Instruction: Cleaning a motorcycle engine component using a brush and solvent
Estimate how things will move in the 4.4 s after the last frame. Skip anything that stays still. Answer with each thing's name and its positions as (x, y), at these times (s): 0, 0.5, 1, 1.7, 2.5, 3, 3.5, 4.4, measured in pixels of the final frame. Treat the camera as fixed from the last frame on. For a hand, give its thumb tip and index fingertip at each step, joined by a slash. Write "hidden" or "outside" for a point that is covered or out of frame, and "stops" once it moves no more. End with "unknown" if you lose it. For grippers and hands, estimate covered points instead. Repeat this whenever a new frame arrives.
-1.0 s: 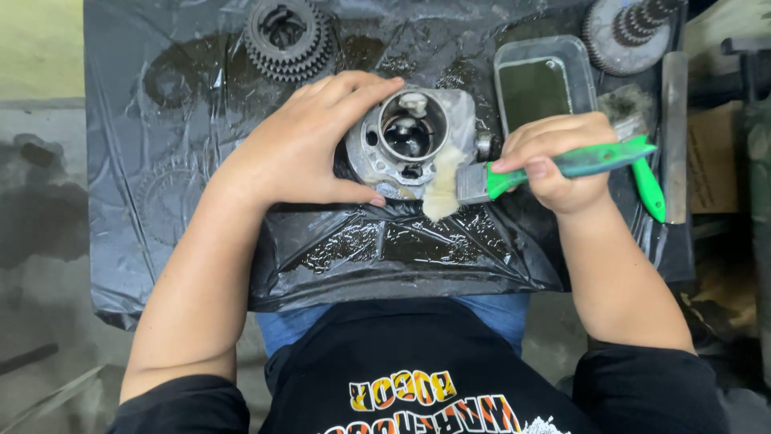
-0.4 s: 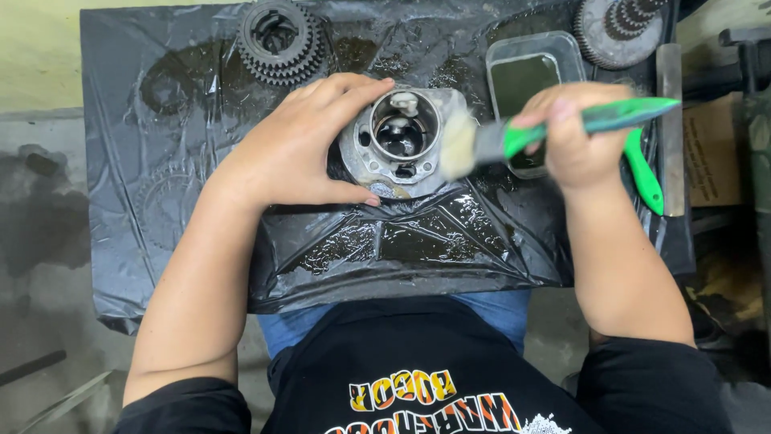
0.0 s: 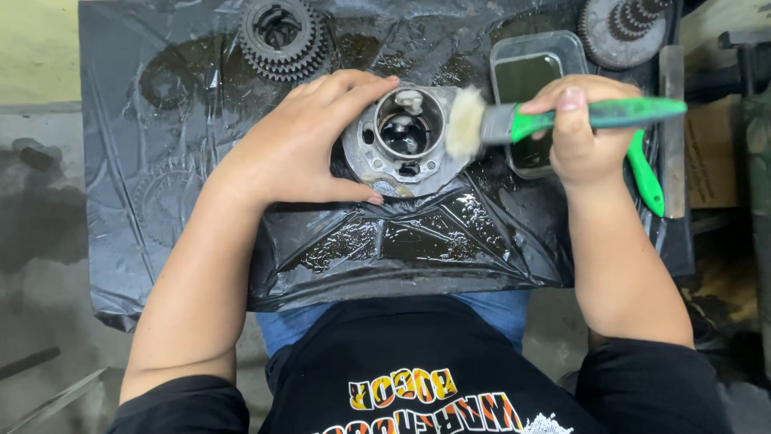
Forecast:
green-handled paintbrush with pale bristles: (560, 119) (559, 125) (558, 116) (563, 109) (517, 96) (533, 111) (556, 113) (558, 123)
right hand: (564, 90)/(528, 115) (558, 93)/(524, 116) (557, 89)/(525, 111) (564, 85)/(531, 105) (530, 85)/(506, 85) (544, 86)/(513, 97) (562, 82)/(525, 104) (562, 86)/(526, 114)

